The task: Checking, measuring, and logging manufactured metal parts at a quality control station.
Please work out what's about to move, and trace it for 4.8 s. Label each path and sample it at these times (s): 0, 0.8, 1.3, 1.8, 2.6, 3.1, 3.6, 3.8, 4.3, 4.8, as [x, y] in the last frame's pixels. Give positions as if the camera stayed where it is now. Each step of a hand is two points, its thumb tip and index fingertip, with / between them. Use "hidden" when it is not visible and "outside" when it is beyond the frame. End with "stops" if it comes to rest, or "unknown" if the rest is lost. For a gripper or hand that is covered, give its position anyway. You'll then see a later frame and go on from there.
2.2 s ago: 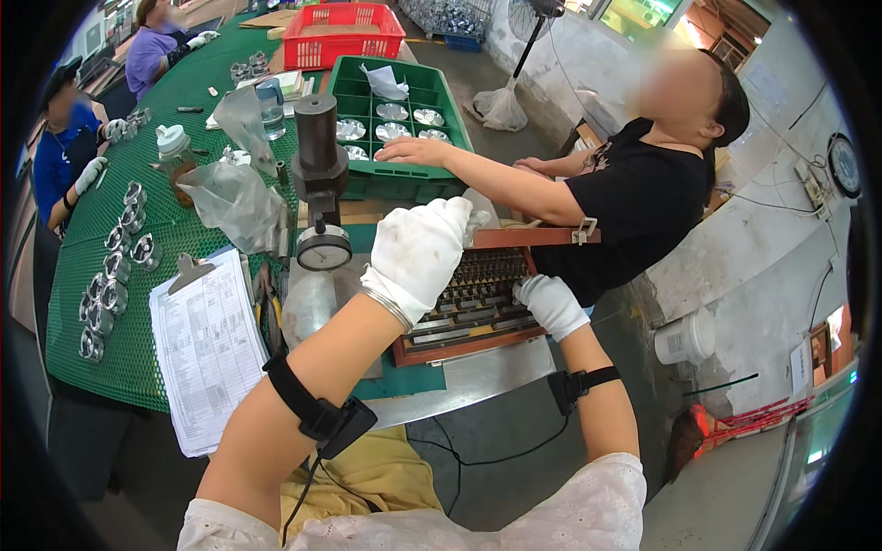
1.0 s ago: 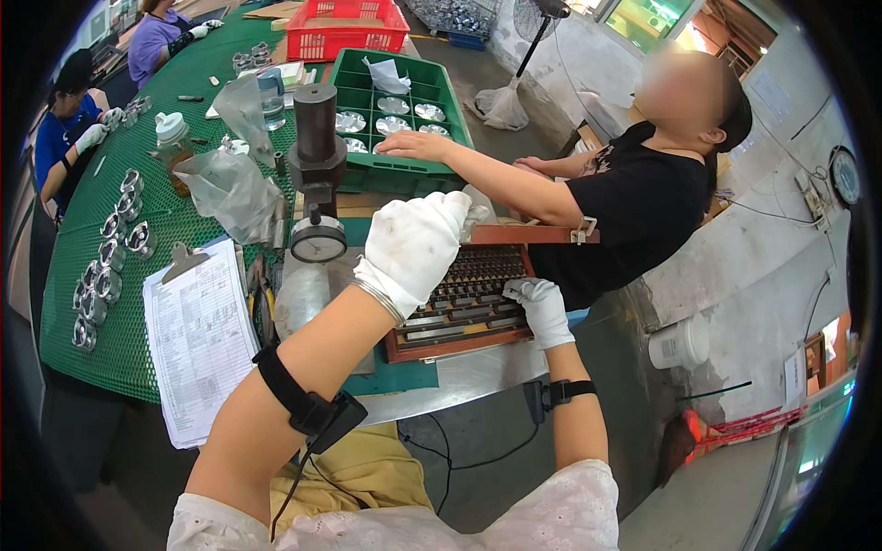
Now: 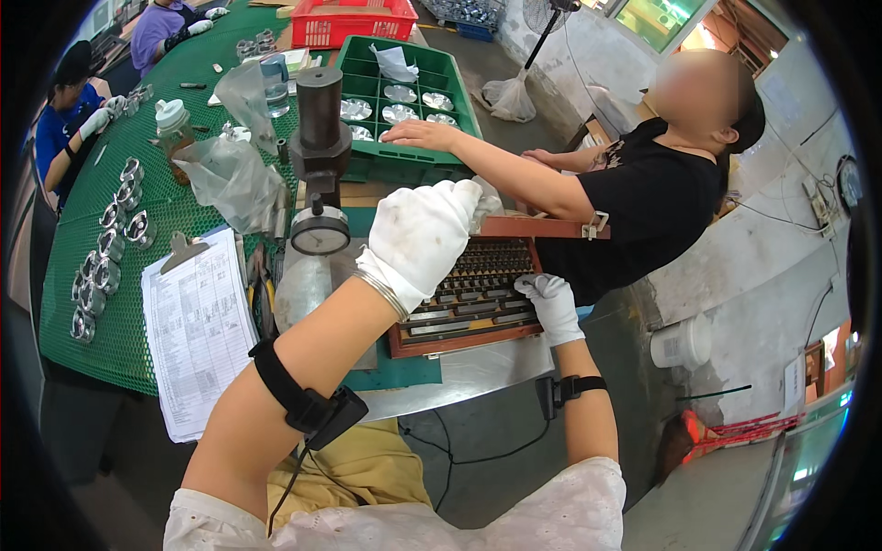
left hand: [473, 209]/[464, 199] [466, 199]/[462, 189] [465, 200]/[463, 190] [468, 204]/[469, 183] [477, 232]/[463, 226] [449, 360]/[441, 353] [458, 358]/[449, 343] [455, 359]/[448, 344] [440, 363]/[436, 352] [441, 361]/[438, 348]
right hand: [522, 288]/[525, 288] [521, 288]/[521, 284] [435, 263]/[437, 266] [416, 242]/[430, 240] [432, 342]/[459, 353] [538, 272]/[540, 277] [519, 263]/[534, 250] [523, 263]/[539, 252] [518, 261]/[536, 256] [526, 263]/[535, 258]

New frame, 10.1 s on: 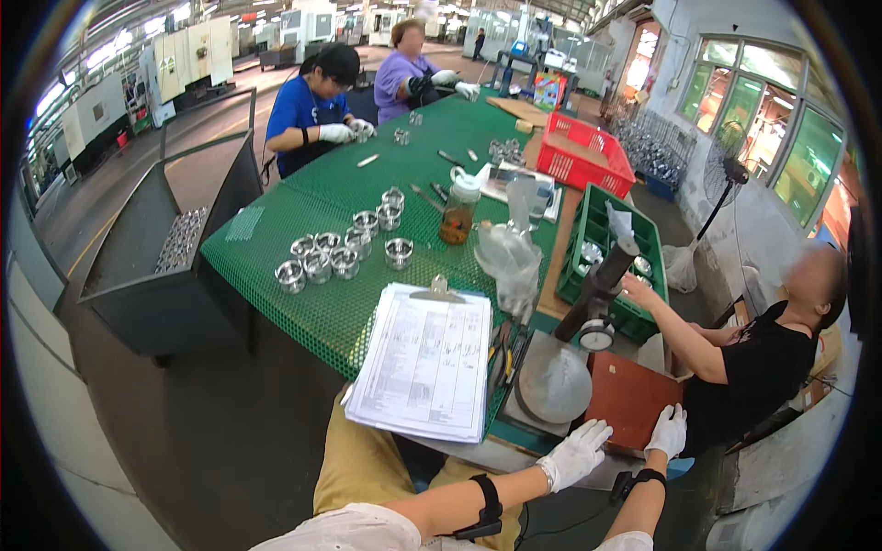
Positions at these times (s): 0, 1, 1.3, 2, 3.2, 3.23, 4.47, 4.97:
left hand: [595, 461]/[594, 452] [594, 462]/[592, 453] [590, 456]/[590, 448] [586, 459]/[588, 452] [580, 463]/[590, 452] [580, 463]/[590, 451] [581, 463]/[593, 448] [572, 471]/[582, 457]
right hand: [672, 408]/[680, 407] [670, 410]/[677, 409] [667, 412]/[674, 409] [670, 422]/[671, 419] stops

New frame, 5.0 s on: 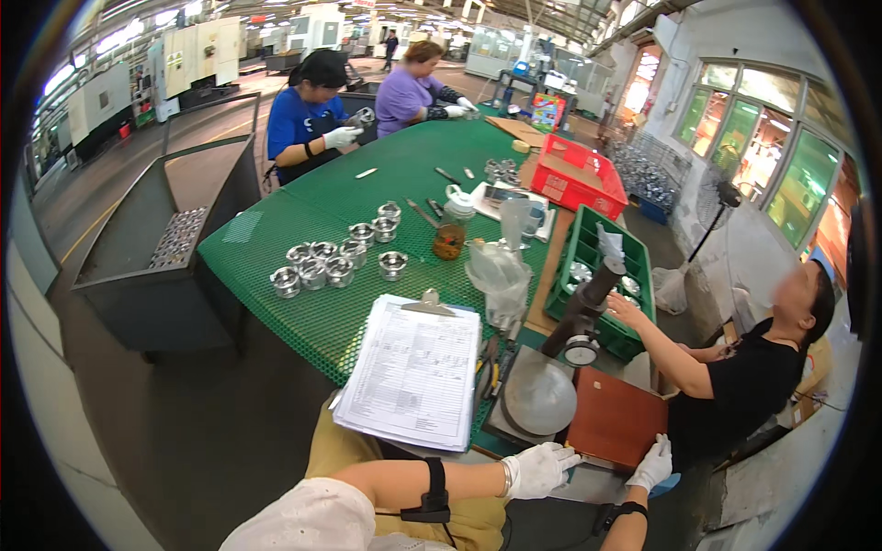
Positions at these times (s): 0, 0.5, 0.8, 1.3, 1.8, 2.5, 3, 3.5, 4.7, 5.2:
clipboard with inspection sheets: [411, 371] [411, 371] [411, 371] [407, 368] [382, 372] [346, 462] [366, 434] [366, 438] [380, 445] [372, 448]
left hand: [556, 485]/[566, 471] [413, 459]/[400, 472] [362, 424]/[369, 445] [361, 402]/[365, 397] [320, 392]/[323, 370] [262, 412]/[276, 404] [251, 387]/[285, 390] [259, 390]/[286, 396] [280, 402]/[298, 412] [279, 409]/[293, 415]
right hand: [660, 442]/[660, 437] [664, 441]/[663, 437] [663, 443]/[663, 436] [662, 445]/[661, 438] [661, 438]/[658, 435] [465, 427]/[451, 438] [499, 428]/[479, 431] [496, 431]/[472, 458] [508, 432]/[484, 456] [489, 437]/[471, 438]

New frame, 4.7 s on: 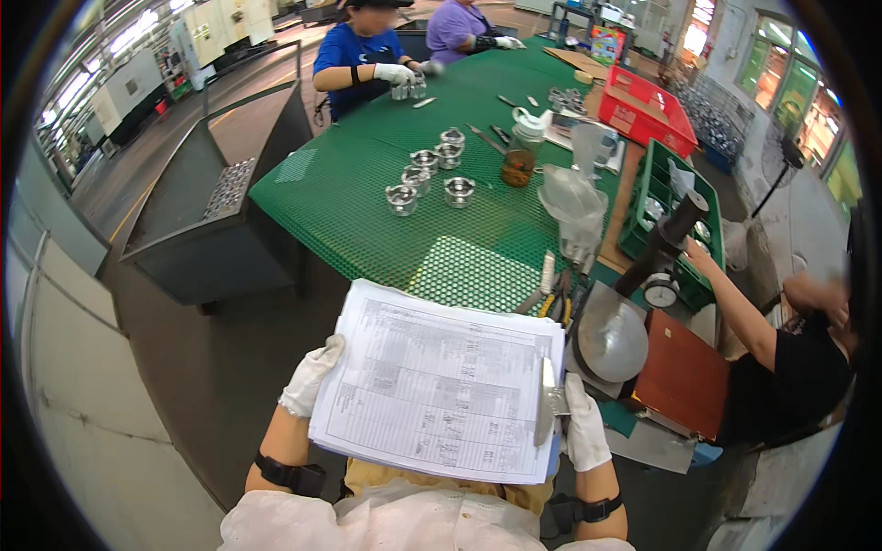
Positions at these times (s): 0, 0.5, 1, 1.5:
clipboard with inspection sheets: [441, 383] [432, 386] [431, 309] [464, 309]
left hand: [336, 339]/[356, 349] [335, 346]/[350, 352] [344, 315]/[363, 311] [422, 343]/[432, 335]
right hand: [576, 375]/[548, 400] [556, 380]/[537, 379] [556, 382]/[531, 379] [515, 420]/[499, 421]

